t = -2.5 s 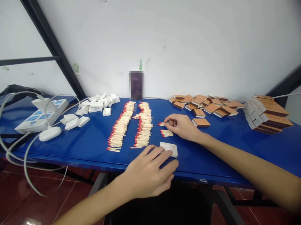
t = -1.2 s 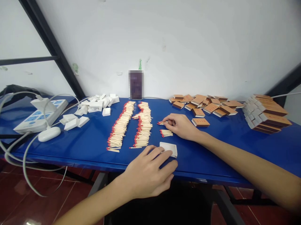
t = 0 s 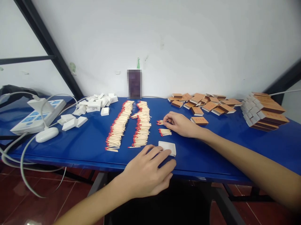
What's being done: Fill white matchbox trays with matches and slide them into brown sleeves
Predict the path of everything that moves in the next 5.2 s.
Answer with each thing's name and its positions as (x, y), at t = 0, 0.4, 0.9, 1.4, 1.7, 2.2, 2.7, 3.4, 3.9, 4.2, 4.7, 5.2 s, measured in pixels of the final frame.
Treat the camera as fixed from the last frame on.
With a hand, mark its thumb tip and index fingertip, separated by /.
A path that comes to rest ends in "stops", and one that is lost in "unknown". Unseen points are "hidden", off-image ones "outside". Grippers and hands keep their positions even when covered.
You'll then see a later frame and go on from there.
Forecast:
right hand: (164, 123)/(164, 124) (164, 122)/(165, 125) (164, 125)/(166, 127) (164, 124)/(165, 127) (163, 124)/(163, 127) (162, 123)/(162, 125) (162, 123)/(163, 125) (162, 125)/(164, 127) (162, 123)/(162, 124) (161, 123)/(162, 124) (162, 124)/(163, 126) (164, 124)/(158, 125)

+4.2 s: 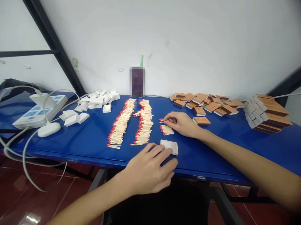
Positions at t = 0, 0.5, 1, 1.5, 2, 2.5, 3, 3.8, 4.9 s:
right hand: (164, 121)/(164, 123) (164, 123)/(165, 125) (166, 123)/(160, 124) (170, 122)/(164, 125) stops

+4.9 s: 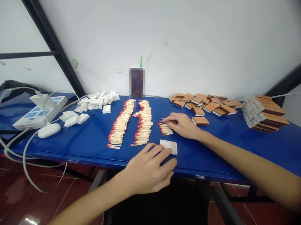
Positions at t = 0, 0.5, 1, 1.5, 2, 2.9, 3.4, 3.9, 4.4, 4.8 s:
bunch of red-tipped matches: (165, 129) (166, 129) (165, 129) (166, 130) (167, 129) (167, 128) (167, 127) (173, 135) (171, 141) (169, 141)
left hand: (172, 171)/(174, 162) (172, 171)/(173, 162) (171, 170)/(174, 162) (170, 170)/(176, 161) (170, 171)/(175, 164) (170, 171)/(174, 166) (170, 171)/(174, 163) (171, 169)/(173, 164) (166, 160)/(166, 147) (166, 161)/(166, 150)
right hand: (167, 121)/(161, 122) (167, 122)/(162, 123) (165, 135)/(161, 126) (165, 132)/(164, 133) (166, 130)/(164, 132) (168, 128)/(163, 130) (168, 126)/(163, 129) (171, 136)/(168, 139) (170, 141)/(168, 145) (167, 142)/(165, 144)

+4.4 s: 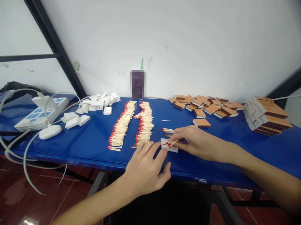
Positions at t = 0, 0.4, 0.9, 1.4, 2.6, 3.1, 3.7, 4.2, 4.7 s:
left hand: (167, 162)/(167, 149) (168, 163)/(168, 153) (168, 164)/(168, 154) (169, 165)/(168, 156) (170, 166)/(170, 148) (170, 166)/(169, 146) (170, 165)/(170, 148) stops
right hand: (171, 143)/(169, 148) (169, 144)/(166, 147) (168, 146)/(163, 145) (176, 144)/(169, 145) (174, 154)/(167, 149) (171, 136)/(164, 130) (168, 132)/(167, 135) (169, 132)/(167, 134) (170, 130)/(167, 133)

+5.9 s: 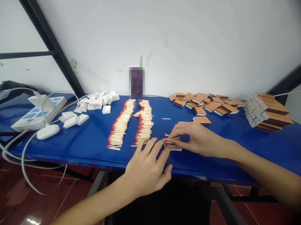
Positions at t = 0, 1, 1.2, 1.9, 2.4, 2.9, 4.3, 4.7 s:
white matchbox tray: (173, 145) (173, 145) (173, 145) (173, 145) (173, 145) (173, 145) (171, 138) (173, 143)
bunch of red-tipped matches: (173, 147) (173, 147) (173, 147) (173, 147) (173, 147) (173, 147) (171, 138) (173, 143)
left hand: (170, 164)/(171, 146) (170, 164)/(171, 146) (170, 165)/(172, 146) (171, 165)/(170, 147) (170, 165)/(169, 144) (170, 165)/(169, 142) (168, 164)/(164, 161) (169, 167)/(164, 166)
right hand: (170, 141)/(168, 143) (172, 143)/(169, 144) (171, 143)/(168, 144) (173, 142)/(176, 144) (174, 146)/(174, 148) (168, 137)/(170, 136) (171, 145)/(173, 140) (173, 147)/(175, 140)

